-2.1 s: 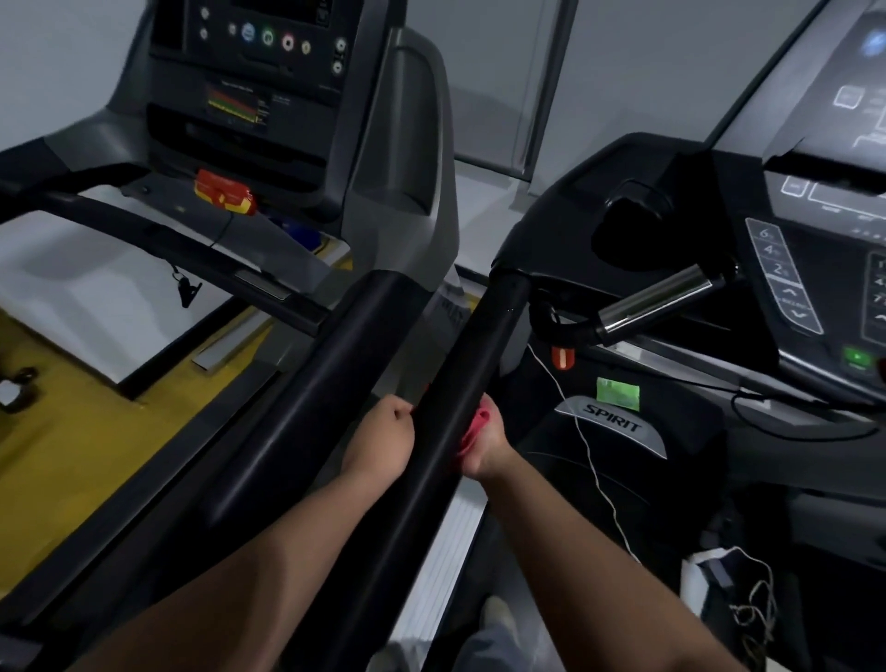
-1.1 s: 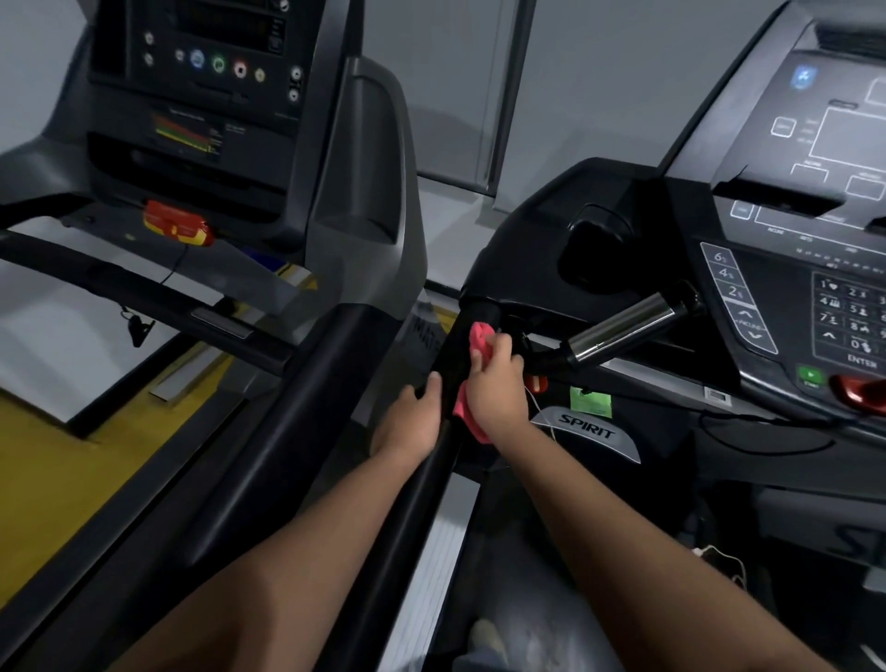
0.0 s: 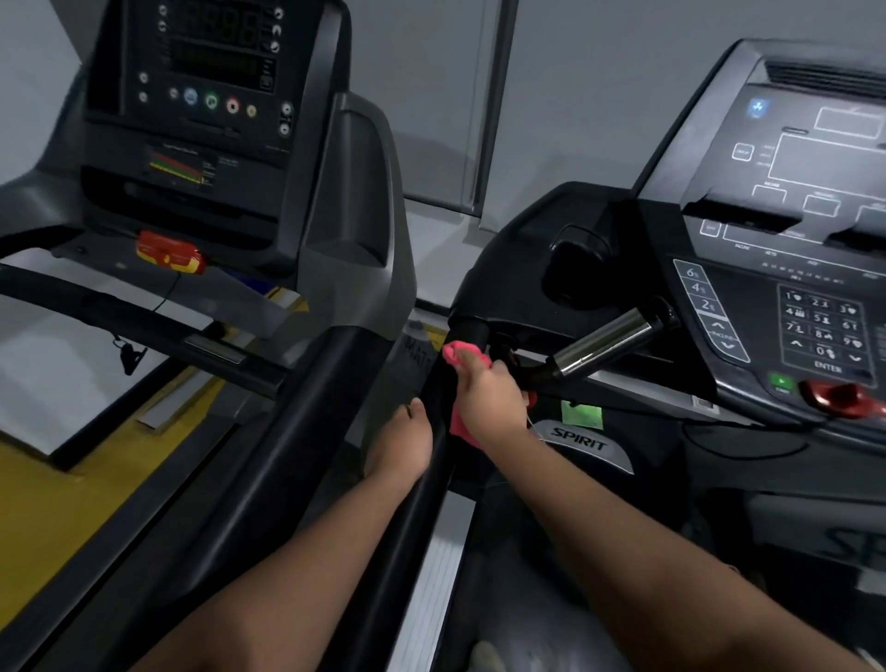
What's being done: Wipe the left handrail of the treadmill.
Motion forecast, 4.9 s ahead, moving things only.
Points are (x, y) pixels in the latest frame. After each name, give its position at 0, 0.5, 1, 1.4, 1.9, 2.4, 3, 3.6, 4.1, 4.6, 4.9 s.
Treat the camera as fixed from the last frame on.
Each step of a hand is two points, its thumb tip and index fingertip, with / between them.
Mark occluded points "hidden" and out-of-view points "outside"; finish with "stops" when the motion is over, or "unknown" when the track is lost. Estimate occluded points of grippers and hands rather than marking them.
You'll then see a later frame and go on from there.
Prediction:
pink cleaning cloth: (462, 385) (468, 382) (501, 356) (445, 437) (463, 364) (445, 342) (419, 377) (452, 329) (409, 415) (466, 412) (467, 419)
left hand: (411, 397)/(408, 410) (409, 402)/(409, 414) (406, 418)/(399, 436) (373, 462)/(380, 461) (382, 452)/(396, 468) (372, 462)/(383, 467) (371, 461)/(381, 463) (373, 461)/(382, 463) (374, 465)/(380, 469) (383, 449)/(389, 461) (382, 447)/(400, 465)
right hand: (465, 364)/(454, 345) (471, 360)/(461, 345) (457, 349)/(453, 342) (418, 415)/(416, 405) (426, 345)/(424, 331) (404, 389)/(403, 378) (413, 360)/(432, 371) (414, 381)/(405, 368) (401, 397)/(402, 408) (468, 408)/(464, 406) (475, 381)/(446, 396)

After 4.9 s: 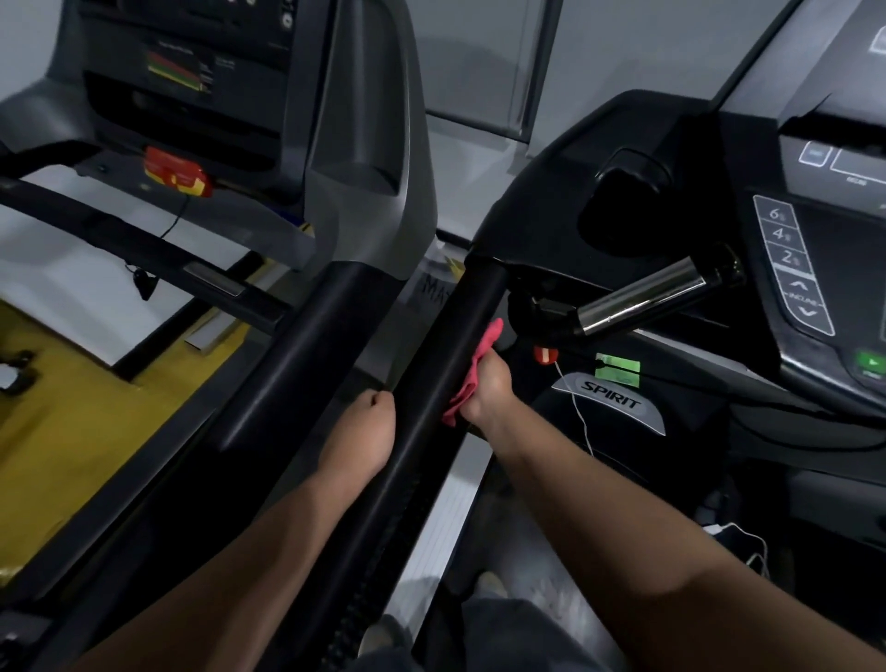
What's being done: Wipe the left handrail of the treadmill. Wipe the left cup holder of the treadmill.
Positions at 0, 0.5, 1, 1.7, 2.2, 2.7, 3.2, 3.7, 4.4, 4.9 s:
pink cleaning cloth: (473, 371) (469, 346) (474, 369) (459, 334) (481, 299) (395, 425) (479, 358) (460, 451) (716, 220) (699, 245)
left hand: (377, 394)/(394, 415) (372, 395)/(384, 419) (374, 393)/(393, 418) (378, 394)/(394, 413) (377, 410)/(394, 417) (369, 375)/(390, 380) (415, 364)/(419, 350) (452, 352)/(430, 322) (451, 344)/(431, 323) (508, 299)/(466, 308)
right hand: (487, 330)/(452, 345) (488, 299)/(445, 307) (487, 312)/(455, 324) (427, 366)/(440, 322) (423, 300)/(437, 288) (391, 450)/(388, 437) (485, 336)/(452, 355) (466, 376)/(437, 406) (739, 173)/(692, 201) (693, 245)/(685, 239)

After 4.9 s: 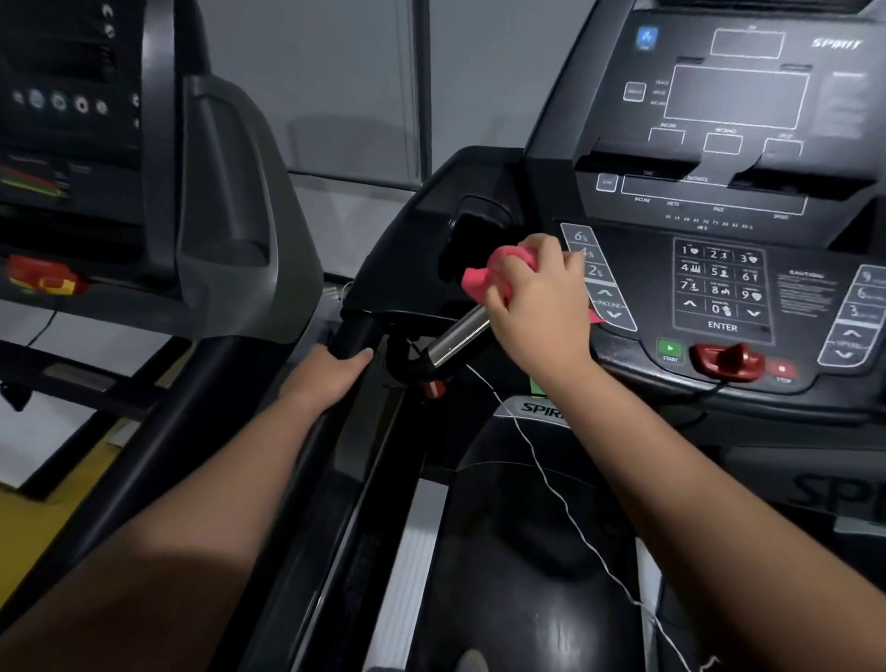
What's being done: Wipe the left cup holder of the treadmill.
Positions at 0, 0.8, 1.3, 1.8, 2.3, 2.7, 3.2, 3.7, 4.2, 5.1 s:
pink cleaning cloth: (505, 274) (511, 286) (496, 279) (518, 307) (510, 280) (519, 299) (532, 316) (554, 290) (515, 310) (491, 336)
left hand: (375, 346)/(347, 360) (377, 335)/(343, 345) stops
right hand: (495, 276)/(498, 271) (502, 282)/(507, 261) (484, 266)/(501, 272) (488, 265)/(504, 273) (487, 283)/(496, 274) (495, 287)/(542, 273) (478, 268)/(495, 277) (465, 296)/(486, 291) (476, 301)/(555, 280) (448, 318)/(514, 310)

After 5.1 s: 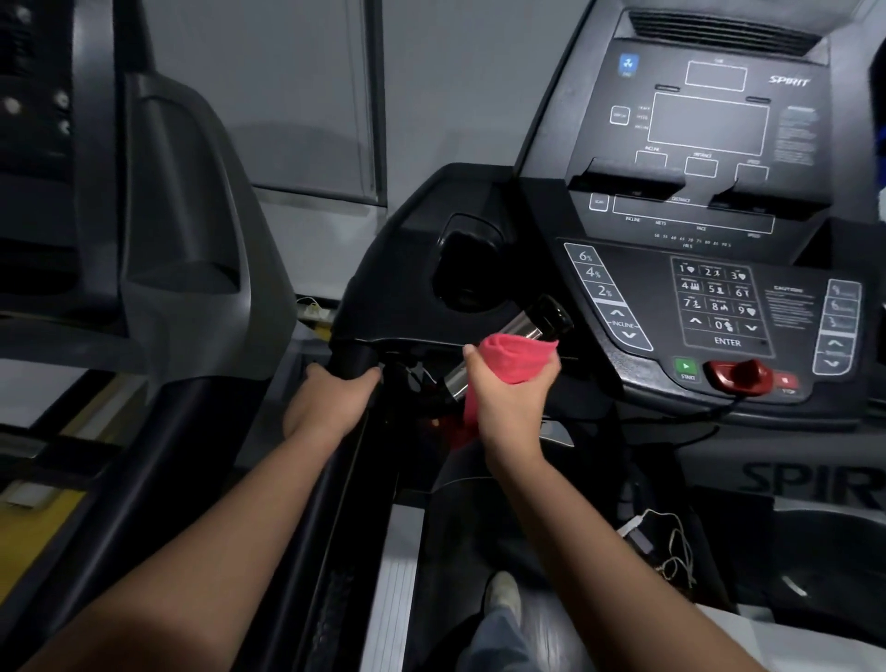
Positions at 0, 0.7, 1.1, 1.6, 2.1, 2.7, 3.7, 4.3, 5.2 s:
pink cleaning cloth: (508, 363) (577, 313) (546, 337) (493, 353) (509, 362) (492, 376) (447, 386) (486, 364) (519, 359)
right hand: (464, 347)/(527, 334) (440, 313)/(483, 322) (434, 356)/(461, 361) (397, 359)/(414, 367) (454, 389)/(440, 381) (436, 429)/(437, 430) (383, 373)/(383, 339) (416, 402)/(401, 369) (487, 333)/(553, 337)

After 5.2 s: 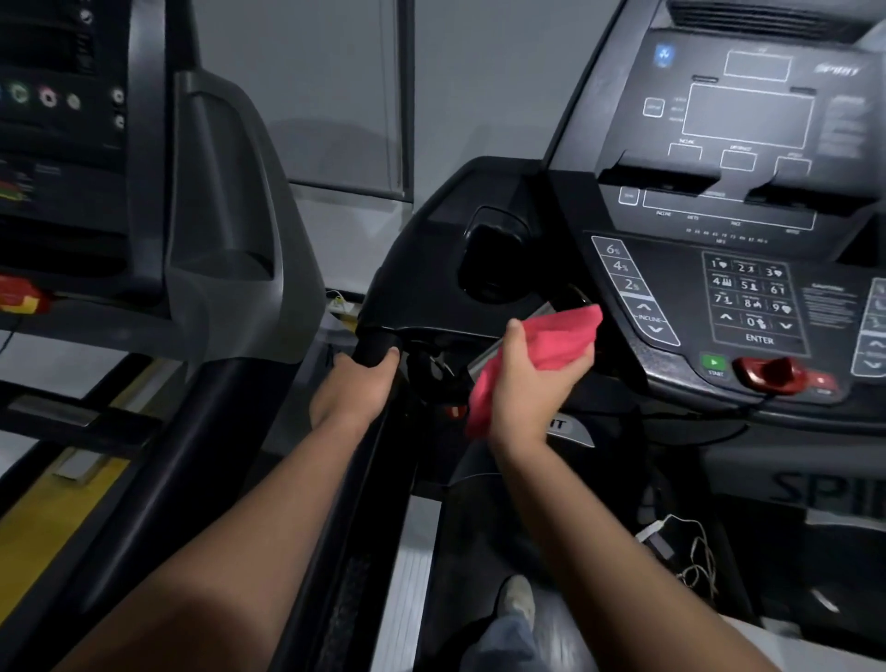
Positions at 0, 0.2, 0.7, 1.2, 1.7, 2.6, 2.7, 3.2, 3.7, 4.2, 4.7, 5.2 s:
pink cleaning cloth: (543, 349) (465, 401) (448, 431) (549, 301) (475, 385) (528, 342) (561, 316) (625, 339) (602, 213) (506, 170) (431, 243) (435, 166)
left hand: (392, 346)/(350, 362) (393, 347)/(350, 364) (392, 345)/(347, 359) (391, 344)/(348, 359) (391, 347)/(350, 365) (387, 346)/(357, 366) (387, 346)/(358, 366) (386, 348)/(356, 368) (483, 221)/(472, 224) (542, 158)/(535, 168) (454, 161)/(423, 168) (457, 114)/(433, 122)
right hand: (512, 322)/(578, 328) (438, 367)/(489, 375) (432, 396)/(437, 376) (528, 293)/(542, 283) (441, 406)/(442, 377) (478, 381)/(447, 348) (508, 345)/(475, 328) (563, 357)/(576, 317) (566, 189)/(601, 143) (567, 92)/(544, 78) (561, 165)/(559, 143) (547, 169)/(549, 150)

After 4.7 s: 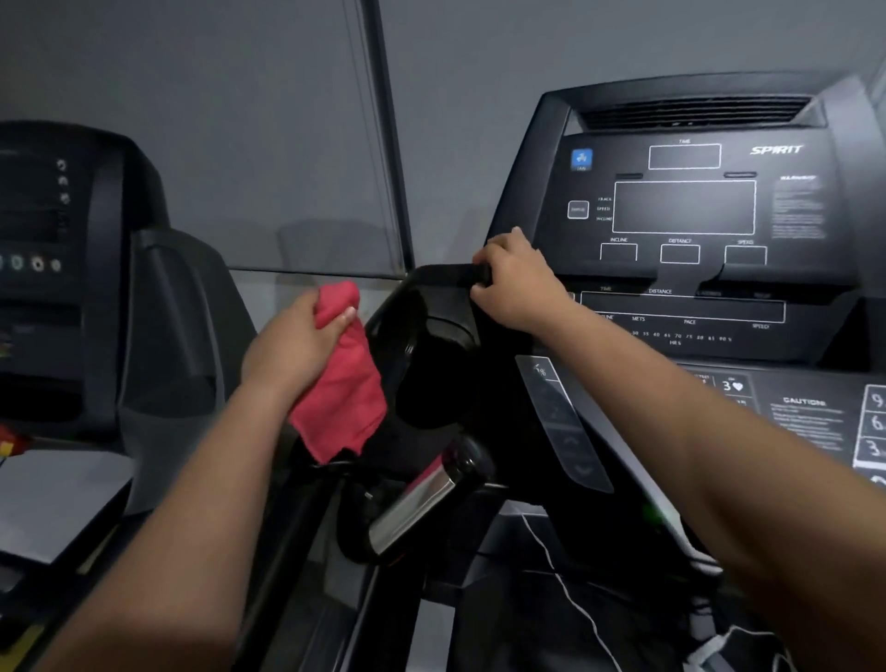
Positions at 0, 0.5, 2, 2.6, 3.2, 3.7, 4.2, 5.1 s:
pink cleaning cloth: (338, 381) (354, 294) (424, 300) (424, 297) (414, 278) (428, 337) (388, 310) (433, 320)
left hand: (351, 300)/(329, 305) (367, 246)/(350, 253) (443, 303)/(451, 278) (445, 308)/(452, 289) (428, 291)/(447, 273) (429, 377)/(443, 357) (369, 331)/(401, 321) (426, 343)/(447, 333)

